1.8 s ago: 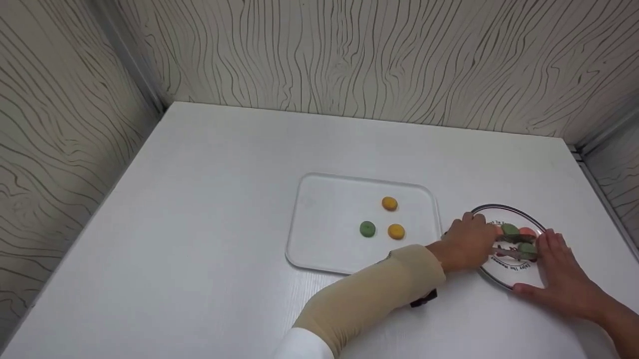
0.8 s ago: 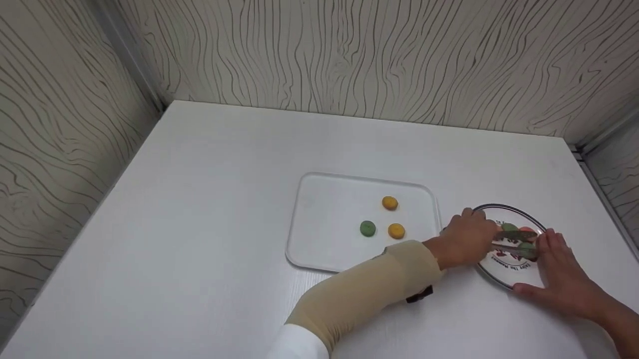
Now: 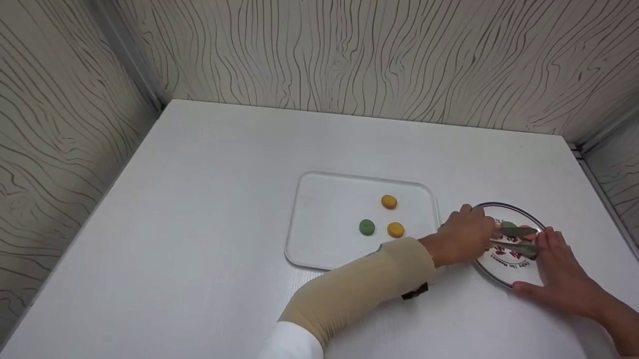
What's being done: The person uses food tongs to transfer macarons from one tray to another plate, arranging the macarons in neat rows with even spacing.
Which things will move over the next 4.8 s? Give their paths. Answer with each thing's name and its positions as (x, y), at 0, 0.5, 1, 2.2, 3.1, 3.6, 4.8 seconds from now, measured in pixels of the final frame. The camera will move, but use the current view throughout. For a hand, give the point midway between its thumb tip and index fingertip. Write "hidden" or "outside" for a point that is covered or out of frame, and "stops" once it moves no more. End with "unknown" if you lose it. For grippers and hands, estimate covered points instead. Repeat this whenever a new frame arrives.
metal food tongs: (502, 236) (501, 236) (497, 233) (478, 230) (464, 227) (452, 221) (420, 212)
left hand: (498, 248) (494, 247) (489, 245) (473, 239) (458, 236) (448, 231) (417, 224)

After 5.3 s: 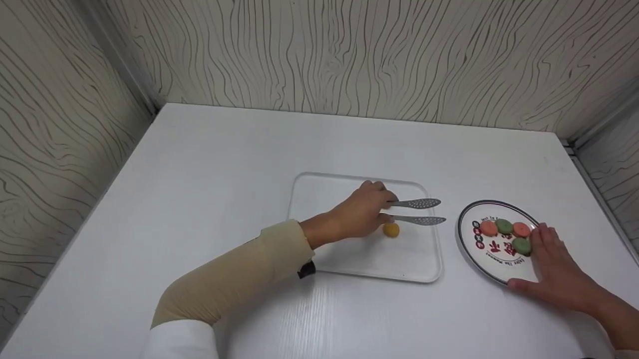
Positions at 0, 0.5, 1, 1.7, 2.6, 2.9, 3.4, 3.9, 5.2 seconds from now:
metal food tongs: (404, 211) (396, 210) (379, 210) (356, 210) (335, 218) (333, 220) stops
left hand: (402, 223) (394, 221) (379, 222) (357, 221) (338, 228) (335, 230) stops

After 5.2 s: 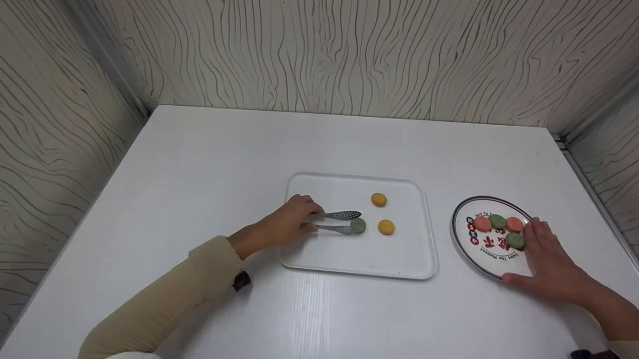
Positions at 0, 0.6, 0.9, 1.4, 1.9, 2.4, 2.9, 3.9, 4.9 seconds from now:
metal food tongs: (326, 221) (335, 216) (343, 214) (358, 212) (375, 211) (395, 208) (414, 208) (451, 221) (471, 233)
green macaron: (358, 225) (366, 220) (375, 218) (391, 216) (408, 214) (428, 213) (447, 213) (482, 226) (499, 238)
left hand: (328, 231) (337, 226) (345, 224) (359, 222) (376, 220) (395, 219) (412, 220) (445, 231) (465, 243)

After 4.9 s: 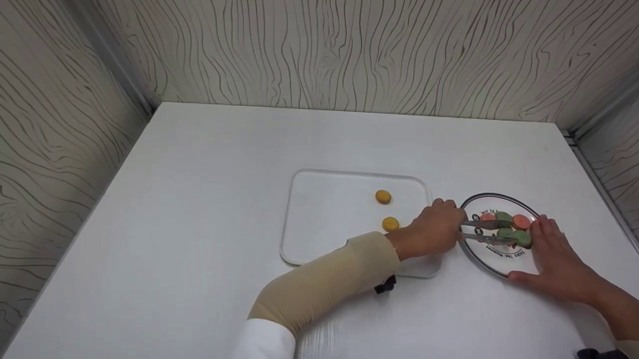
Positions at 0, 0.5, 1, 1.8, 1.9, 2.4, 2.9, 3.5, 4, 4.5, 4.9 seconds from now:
metal food tongs: (476, 230) (478, 232) (479, 232) (482, 232) (482, 232) (482, 233) (483, 233) (486, 232) (488, 231) (491, 228) (493, 223)
left hand: (470, 241) (471, 241) (470, 239) (475, 241) (476, 241) (475, 242) (477, 243) (480, 242) (482, 242) (483, 239) (485, 234)

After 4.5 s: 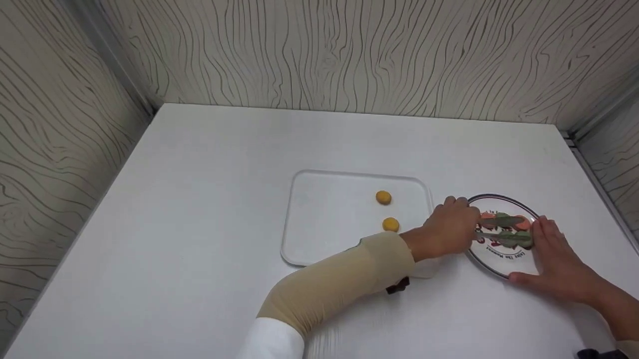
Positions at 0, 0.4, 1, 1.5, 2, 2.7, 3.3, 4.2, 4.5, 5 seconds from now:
metal food tongs: (490, 228) (492, 224) (493, 219) (481, 212) (466, 206) (434, 198) (408, 192) (371, 188) (362, 187) (353, 188)
left hand: (483, 239) (484, 234) (486, 230) (475, 224) (458, 217) (430, 209) (407, 203) (374, 199) (365, 197) (356, 200)

